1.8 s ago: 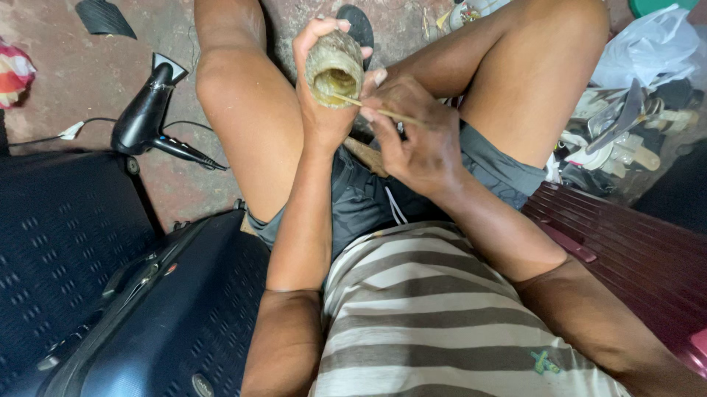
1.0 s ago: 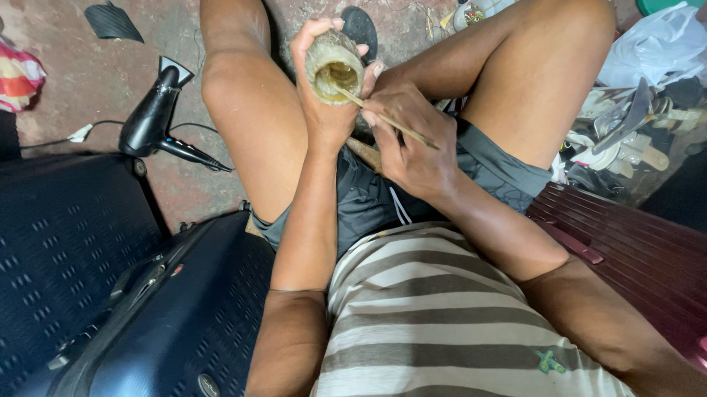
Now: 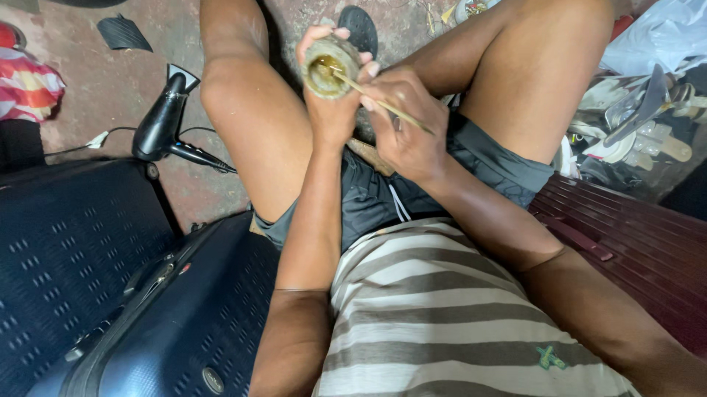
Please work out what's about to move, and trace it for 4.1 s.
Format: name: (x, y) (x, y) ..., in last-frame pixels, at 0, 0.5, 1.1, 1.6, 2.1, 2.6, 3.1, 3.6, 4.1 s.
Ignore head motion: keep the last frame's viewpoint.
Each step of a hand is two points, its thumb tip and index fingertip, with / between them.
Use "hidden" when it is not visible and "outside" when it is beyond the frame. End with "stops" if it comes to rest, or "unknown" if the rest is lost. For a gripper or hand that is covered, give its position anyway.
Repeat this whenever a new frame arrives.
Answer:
thin wooden stick: (382, 103) (382, 81) (361, 78) (384, 72) (368, 65) (373, 62) (370, 71) (368, 66) (373, 62)
left hand: (372, 72)/(325, 32) (373, 70)/(324, 27) (360, 63)/(335, 33) (374, 65)/(328, 29) (374, 62)/(333, 23) (373, 69)/(342, 33) (368, 72)/(333, 32) (371, 70)/(327, 24) (365, 71)/(328, 25)
right hand: (367, 98)/(367, 91) (359, 76)/(366, 81) (350, 79)/(363, 69) (364, 66)/(369, 66) (343, 60)/(349, 59) (354, 56)/(363, 66) (358, 71)/(369, 74) (347, 62)/(352, 55) (353, 63)/(358, 68)

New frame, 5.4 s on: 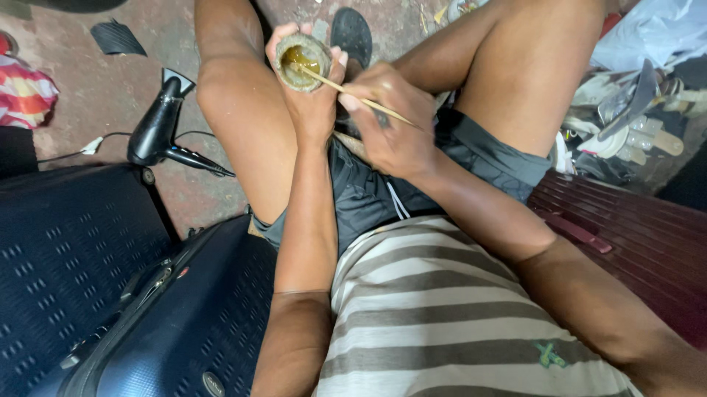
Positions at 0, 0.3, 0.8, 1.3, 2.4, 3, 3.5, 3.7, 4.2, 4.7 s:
glue-crusted jar: (303, 62) (308, 62) (307, 64) (306, 63) (308, 64) (301, 59) (305, 69) (319, 75) (341, 69) (329, 73)
thin wooden stick: (359, 98) (354, 85) (343, 82) (344, 86) (338, 74) (379, 88) (431, 77) (435, 72) (406, 88) (387, 74)
left hand: (345, 53)/(295, 21) (352, 70)/(302, 26) (344, 60)/(300, 29) (341, 51)/(297, 30) (331, 61)/(297, 30) (348, 60)/(294, 21) (354, 77)/(304, 29) (365, 74)/(319, 27) (367, 68)/(327, 27) (360, 66)/(314, 32)
right hand: (349, 94)/(350, 90) (340, 84)/(340, 77) (333, 82)/(336, 78) (328, 77)/(335, 70) (325, 72)/(334, 71) (358, 86)/(366, 82) (414, 72)/(420, 76) (413, 67)/(418, 73) (382, 83)/(394, 87) (364, 76)/(370, 78)

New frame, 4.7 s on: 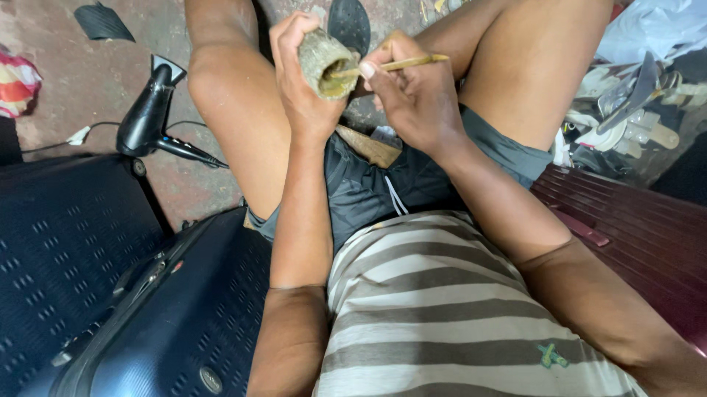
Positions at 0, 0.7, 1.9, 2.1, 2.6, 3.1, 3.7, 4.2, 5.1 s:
glue-crusted jar: (327, 64) (321, 64) (315, 78) (324, 75) (343, 60) (365, 61) (363, 54) (351, 49) (299, 7)
thin wooden stick: (389, 66) (403, 77) (444, 135) (447, 112) (480, 63) (385, 63) (378, 47) (461, 28) (564, 4)
left hand: (360, 57)/(312, 19) (366, 56)/(309, 23) (353, 51)/(290, 35) (352, 44)/(299, 25) (375, 71)/(334, 24) (384, 94)/(351, 50) (388, 73)/(344, 62) (372, 66)/(373, 60) (333, 18)/outside
right hand: (365, 68)/(371, 70) (383, 72)/(385, 75) (420, 131)/(420, 127) (423, 105)/(419, 99) (461, 59)/(437, 76) (377, 72)/(374, 57) (389, 61)/(394, 43) outside/(665, 7) (552, 28)/(559, 11)

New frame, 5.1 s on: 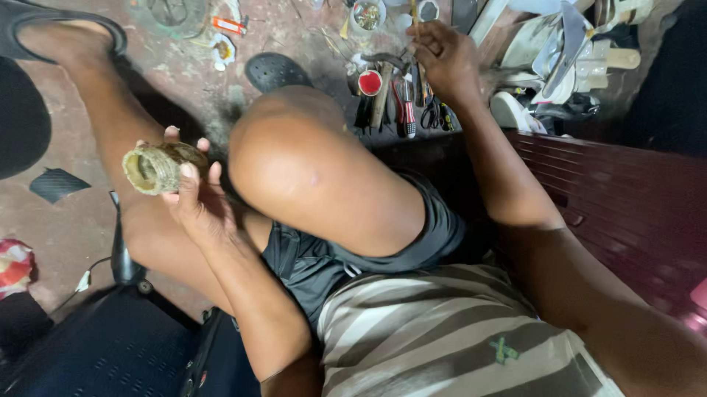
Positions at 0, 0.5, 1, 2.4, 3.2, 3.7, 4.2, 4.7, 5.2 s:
glue-crusted jar: (164, 168) (192, 144) (197, 133) (133, 202) (136, 151) (142, 176) (122, 212) (141, 225) (162, 178)
thin wooden stick: (415, 22) (399, 58) hidden hidden hidden hidden hidden hidden hidden
red and black cutting pliers: (397, 101) (397, 101) (395, 110) (155, 171) (98, 267) (143, 263) (160, 264) (173, 262) (168, 235)
left hand: (191, 166)/(145, 142) (203, 148)/(163, 120) (183, 143)/(174, 111) (91, 221)/(114, 181) (99, 179)/(138, 137) (103, 193)/(119, 160) (71, 226)/(102, 189) (100, 227)/(137, 193) (103, 168)/(141, 157)
right hand: (416, 46)/(415, 30) (402, 67)/(405, 60) (390, 113)/(399, 97) (320, 91)/(305, 56) (190, 215)/(189, 222) (215, 235)/(227, 247) (230, 243)/(216, 232) (225, 236)/(253, 248) (218, 225)/(238, 210)

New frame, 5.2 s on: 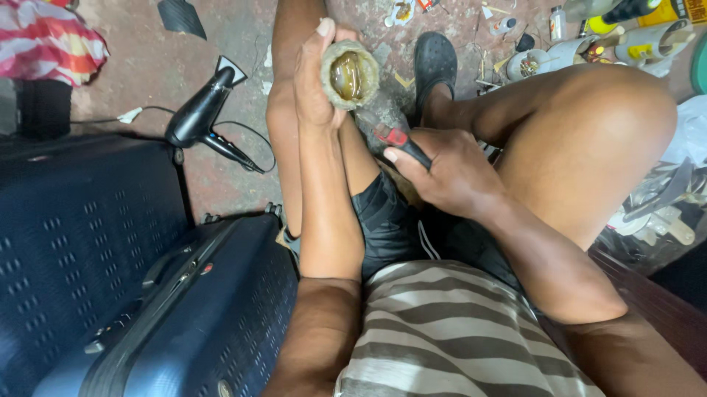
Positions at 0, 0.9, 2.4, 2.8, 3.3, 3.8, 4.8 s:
glue-crusted jar: (350, 75) (363, 54) (349, 43) (323, 56) (347, 71) (321, 70) (309, 117)
red and black cutting pliers: (392, 136) (390, 121) (394, 132) (374, 147) (362, 147) (367, 140) (356, 191)
left hand: (317, 26)/(350, 43) (339, 23)/(378, 29) (304, 21)/(327, 18) (286, 31)/(326, 39) (313, 27)/(351, 51) (263, 44)/(306, 32) (190, 98)/(304, 47)
right hand: (391, 155)/(404, 154) (399, 134)/(387, 166) (376, 153)/(394, 158) (373, 163)/(378, 193) (375, 147)/(348, 183) (384, 129)/(352, 168) (365, 208)/(368, 233)

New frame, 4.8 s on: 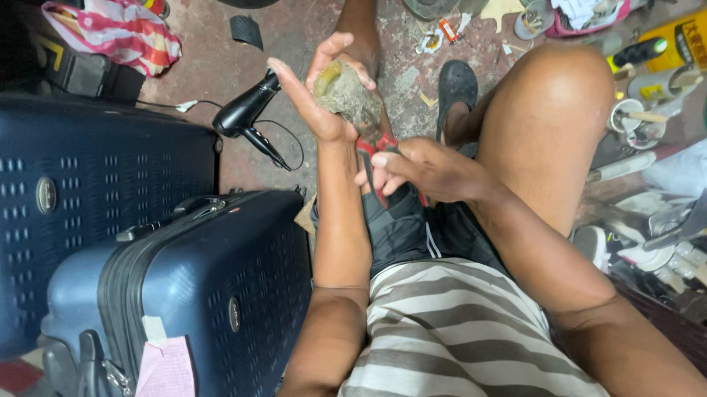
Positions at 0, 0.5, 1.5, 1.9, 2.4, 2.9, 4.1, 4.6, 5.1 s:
glue-crusted jar: (347, 94) (365, 93) (374, 98) (371, 95) (376, 116) (378, 118) (387, 116) (368, 131) (374, 134)
red and black cutting pliers: (377, 147) (385, 146) (415, 134) (417, 149) (417, 162) (422, 163) (431, 142) (409, 172) (416, 169)
left hand: (268, 71)/(349, 42) (294, 73)/(363, 46) (377, 103)/(358, 51) (375, 119)/(362, 69) (381, 130)/(383, 90) (387, 128)/(388, 96) (349, 97)/(393, 97) (330, 106)/(355, 112) (346, 105)/(362, 109)
right hand: (382, 156)/(384, 189) (402, 143)/(388, 193) (411, 156)/(404, 176) (415, 174)/(404, 186) (429, 172)/(426, 202) (421, 167)/(423, 198) (428, 158)/(415, 164) (418, 180)/(415, 213) (421, 169)/(404, 193)

